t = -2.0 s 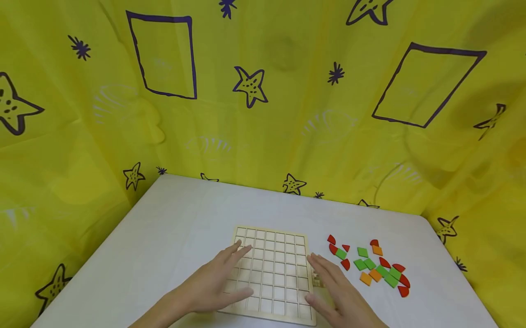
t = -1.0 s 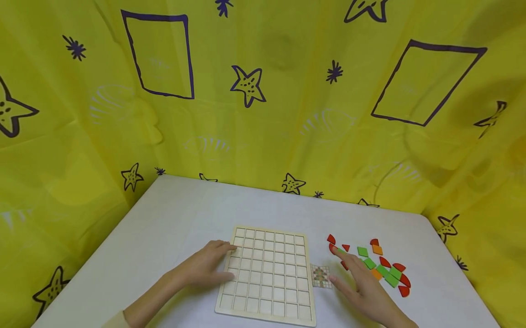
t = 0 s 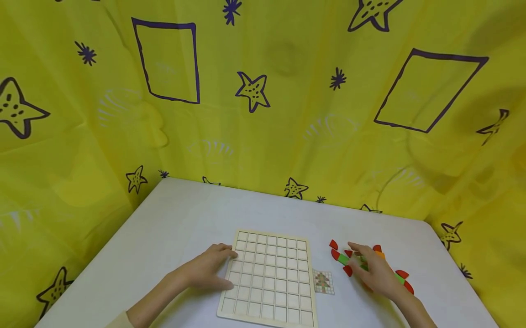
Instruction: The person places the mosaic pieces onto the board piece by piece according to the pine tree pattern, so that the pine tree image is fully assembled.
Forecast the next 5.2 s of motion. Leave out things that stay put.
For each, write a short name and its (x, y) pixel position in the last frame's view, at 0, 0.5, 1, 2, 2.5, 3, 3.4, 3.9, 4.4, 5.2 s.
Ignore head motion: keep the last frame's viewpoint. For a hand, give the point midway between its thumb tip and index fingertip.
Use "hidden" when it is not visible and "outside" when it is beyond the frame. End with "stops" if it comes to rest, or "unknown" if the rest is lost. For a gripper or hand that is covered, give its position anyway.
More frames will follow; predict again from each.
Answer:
red triangle mosaic piece: (348, 252) (348, 252) (348, 251) (344, 251) (329, 247) (314, 245) (301, 244) (284, 242) (276, 242) (273, 242)
left hand: (238, 272) (239, 272) (239, 272) (239, 273) (236, 282) (233, 285) stops
right hand: (352, 254) (353, 253) (351, 253) (348, 252) (332, 247) (317, 245) (303, 244) (285, 244) (277, 242) (272, 241)

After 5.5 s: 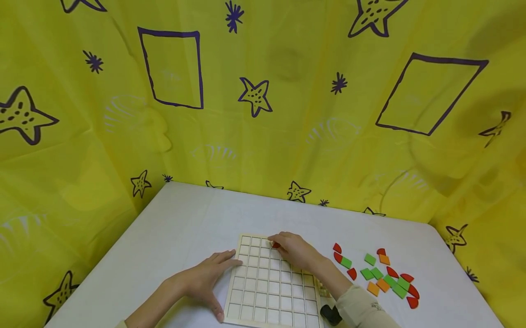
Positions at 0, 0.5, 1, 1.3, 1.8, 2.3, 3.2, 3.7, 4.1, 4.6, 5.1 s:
right hand: (276, 246) (285, 249) (298, 256) (307, 258) (320, 261) (335, 263) (352, 267) (349, 264) (348, 264) stops

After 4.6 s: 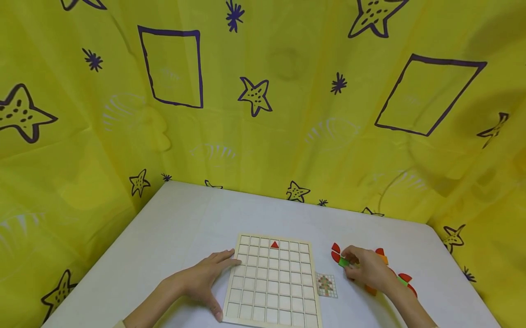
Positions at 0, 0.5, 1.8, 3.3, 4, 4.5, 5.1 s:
green square mosaic piece: (344, 262) (342, 264) (309, 255) (276, 254) stops
right hand: (346, 266) (346, 267) (315, 258) (281, 255) (281, 255) (298, 261) (320, 264)

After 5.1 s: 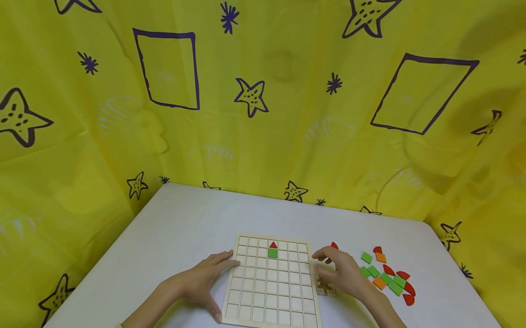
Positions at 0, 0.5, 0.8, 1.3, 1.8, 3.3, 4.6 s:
red quarter-circle mosaic piece: (349, 273) (349, 273) (349, 273) (349, 273) (349, 271) (324, 259) (286, 254)
right hand: (318, 264) (336, 268) (343, 272) (348, 275) (349, 275) (324, 261) (284, 256)

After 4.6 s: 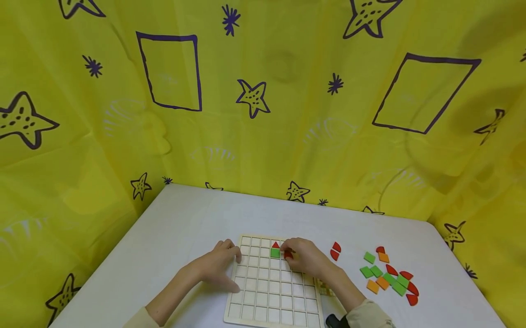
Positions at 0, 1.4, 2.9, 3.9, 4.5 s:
red quarter-circle mosaic piece: (334, 255) (334, 255) (334, 255) (332, 258) (324, 258)
right hand: (287, 256) (309, 261) (336, 257) (336, 263) (330, 260)

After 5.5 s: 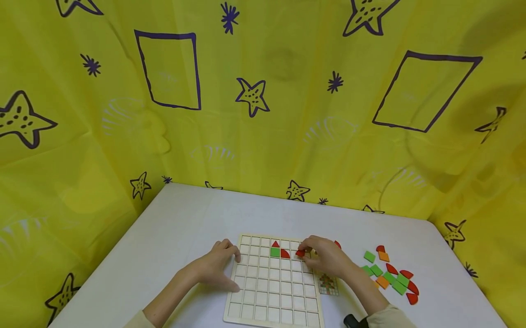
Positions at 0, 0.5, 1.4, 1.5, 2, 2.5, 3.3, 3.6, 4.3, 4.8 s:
red quarter-circle mosaic piece: (300, 253) (286, 253) (266, 251) stops
right hand: (305, 256) (291, 255) (270, 254) (270, 254) (270, 256) (276, 254) (291, 255) (297, 263) (313, 273) (328, 276)

